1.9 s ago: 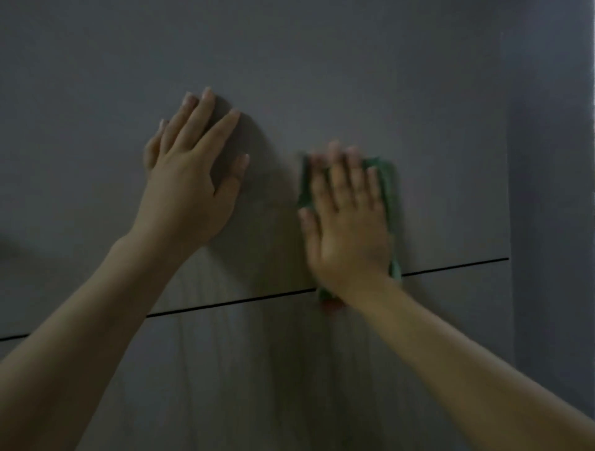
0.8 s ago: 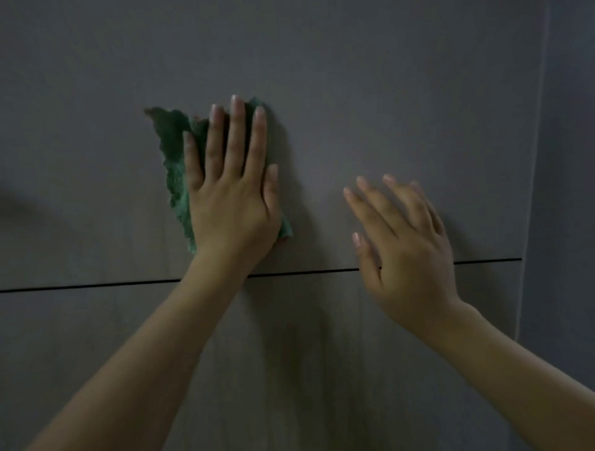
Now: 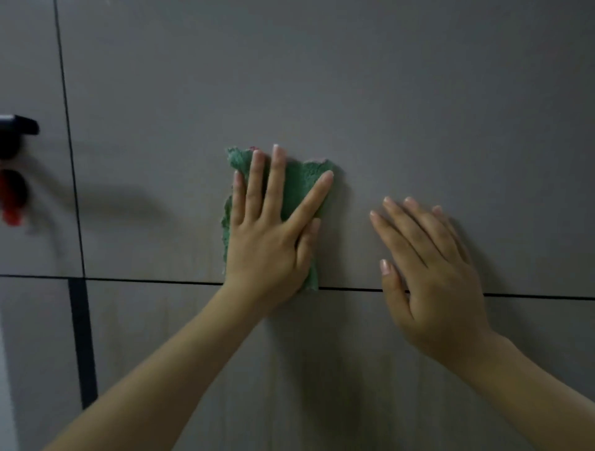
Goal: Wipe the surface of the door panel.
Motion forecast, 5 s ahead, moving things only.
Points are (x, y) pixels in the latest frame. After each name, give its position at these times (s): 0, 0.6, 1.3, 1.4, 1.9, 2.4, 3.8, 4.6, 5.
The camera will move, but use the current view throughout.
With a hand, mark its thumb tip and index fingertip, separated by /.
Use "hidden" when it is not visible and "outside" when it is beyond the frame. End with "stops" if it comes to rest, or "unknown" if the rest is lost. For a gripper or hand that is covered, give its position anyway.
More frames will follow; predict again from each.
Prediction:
green and pink cleaning cloth: (277, 214) (259, 279) (136, 261) (154, 280) (48, 301) (37, 321) (198, 326) outside (70, 440)
left hand: (315, 215)/(319, 172) (291, 282)/(294, 237) (165, 248)/(143, 209) (181, 270)/(171, 228) (67, 283)/(44, 250) (63, 306)/(35, 276) (221, 311)/(212, 272) (138, 435)/(115, 408) (81, 418)/(50, 400)
right hand: (387, 251)/(380, 207) (336, 268)/(337, 226) (232, 275)/(226, 230) (214, 279)/(208, 235) (205, 281)/(207, 235) (201, 284)/(208, 235) (297, 385)/(292, 334) (144, 375)/(128, 347) (125, 405)/(109, 374)

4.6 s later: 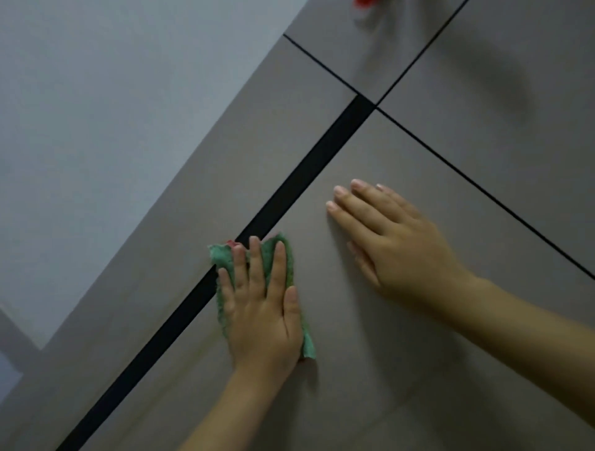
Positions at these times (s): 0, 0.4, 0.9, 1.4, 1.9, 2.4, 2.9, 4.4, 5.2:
green and pink cleaning cloth: (262, 296) (215, 231) (182, 221) (227, 195) (312, 275) (443, 344) (407, 322) outside outside
left hand: (289, 280)/(275, 239) (241, 222)/(223, 183) (206, 201)/(187, 164) (255, 174)/(245, 134) (351, 274)/(357, 233) (502, 360)/(521, 317) (449, 317)/(442, 268) outside outside
right hand: (351, 235)/(341, 198) (310, 245)/(304, 207) (305, 246)/(301, 206) (364, 250)/(360, 206) (426, 264)/(417, 228) outside/(589, 304) outside outside outside

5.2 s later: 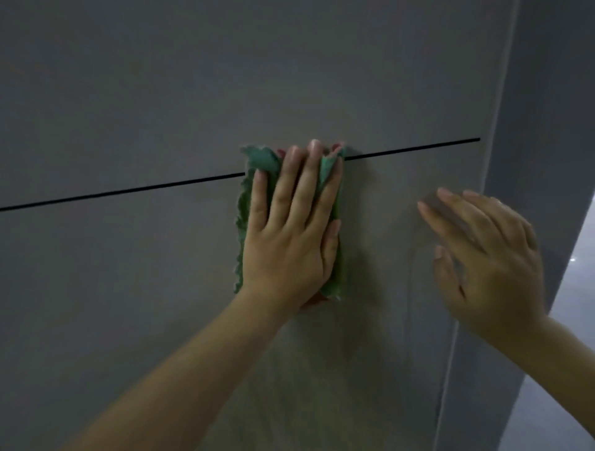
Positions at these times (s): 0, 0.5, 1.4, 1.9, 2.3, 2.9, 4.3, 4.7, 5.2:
green and pink cleaning cloth: (290, 221) (351, 192) (368, 266) (359, 314) (365, 351) (372, 391) (225, 330) (198, 379) (175, 418)
left hand: (338, 220)/(339, 170) (397, 185)/(410, 127) (416, 275)/(446, 234) (400, 316)/(426, 281) (398, 367)/(428, 341) (389, 400)/(411, 371) (251, 322)/(234, 286) (219, 361)/(209, 329) (201, 404)/(196, 376)
right hand: (440, 241)/(431, 198) (447, 265)/(451, 223) (445, 335)/(462, 306) (436, 346)/(457, 319) (456, 363)/(459, 336) (457, 373)/(451, 355) (322, 394)/(337, 360) (291, 391)/(306, 358) (275, 394)/(298, 360)

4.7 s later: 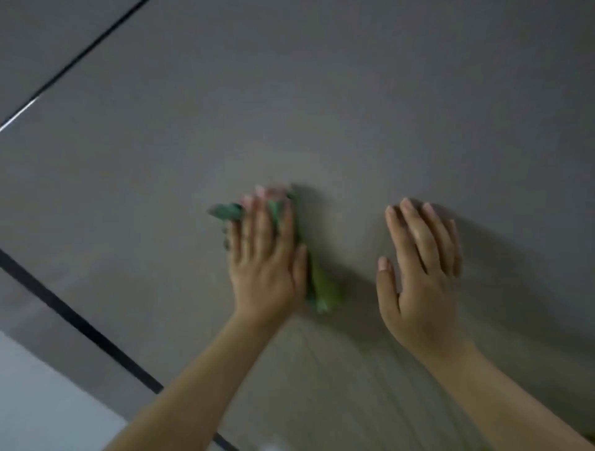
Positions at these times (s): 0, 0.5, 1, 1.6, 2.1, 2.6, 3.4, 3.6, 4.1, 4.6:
green and pink cleaning cloth: (274, 246) (267, 303) (230, 314) (192, 318) (132, 313) (103, 362) (52, 314) (102, 367) (140, 410) (122, 393)
left hand: (294, 230)/(269, 186) (291, 292)/(275, 255) (253, 300)/(228, 269) (204, 308)/(170, 284) (125, 292)/(91, 285) (89, 347)/(67, 347) (33, 301)/(2, 288) (103, 348)/(70, 337) (150, 385)/(116, 380) (118, 386)/(88, 374)
right hand: (388, 251)/(397, 207) (368, 255)/(386, 207) (278, 296)/(271, 253) (256, 313)/(251, 269) (177, 308)/(154, 274) (135, 331)/(112, 304) (149, 326)/(128, 304) (146, 328)/(124, 306) (150, 338)/(126, 305) (122, 404)/(89, 388)

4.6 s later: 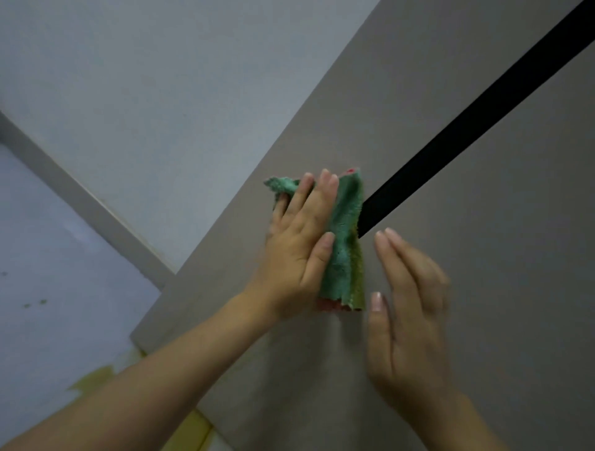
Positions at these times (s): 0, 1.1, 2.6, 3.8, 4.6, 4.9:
green and pink cleaning cloth: (324, 237) (268, 277) (193, 335) (204, 354) (219, 363) (270, 409)
left hand: (328, 227)/(326, 173) (198, 247)/(215, 238) (198, 263)/(207, 258) (198, 264)/(209, 256) (211, 293)/(187, 262) (219, 312)/(157, 284)
right hand: (371, 284)/(378, 226) (240, 296)/(224, 262) (173, 361)/(143, 341) (173, 380)/(155, 361) (187, 382)/(170, 361) (234, 416)/(216, 401)

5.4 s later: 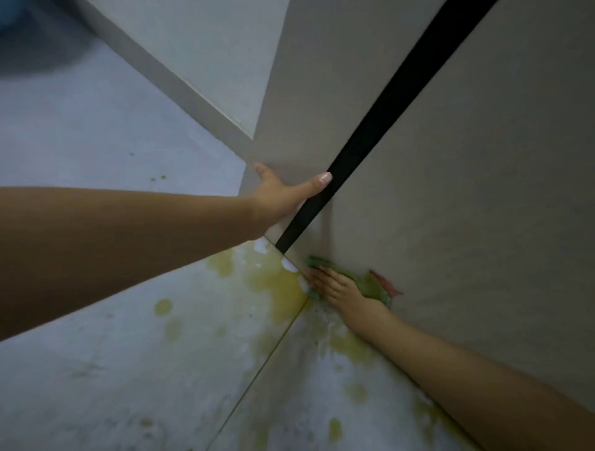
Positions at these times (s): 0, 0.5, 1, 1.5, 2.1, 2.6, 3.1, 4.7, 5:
green and pink cleaning cloth: (351, 284) (383, 287) (381, 256) (385, 247) (432, 242) (424, 174) (495, 244) hidden (374, 308)
left hand: (335, 172)/(269, 159) (340, 172)/(268, 167) (327, 166)/(268, 170) (330, 158)/(265, 171) (351, 181)/(287, 181) (319, 176)/(295, 182) (356, 182)/(287, 186) (399, 235)/(338, 225) (399, 237)/(341, 222)
right hand: (331, 307)/(314, 276) (361, 291)/(343, 258) (357, 266)/(327, 236) (362, 258)/(331, 228) (413, 244)/(385, 202) (400, 167)/(378, 120) (451, 226)/(446, 179) unknown

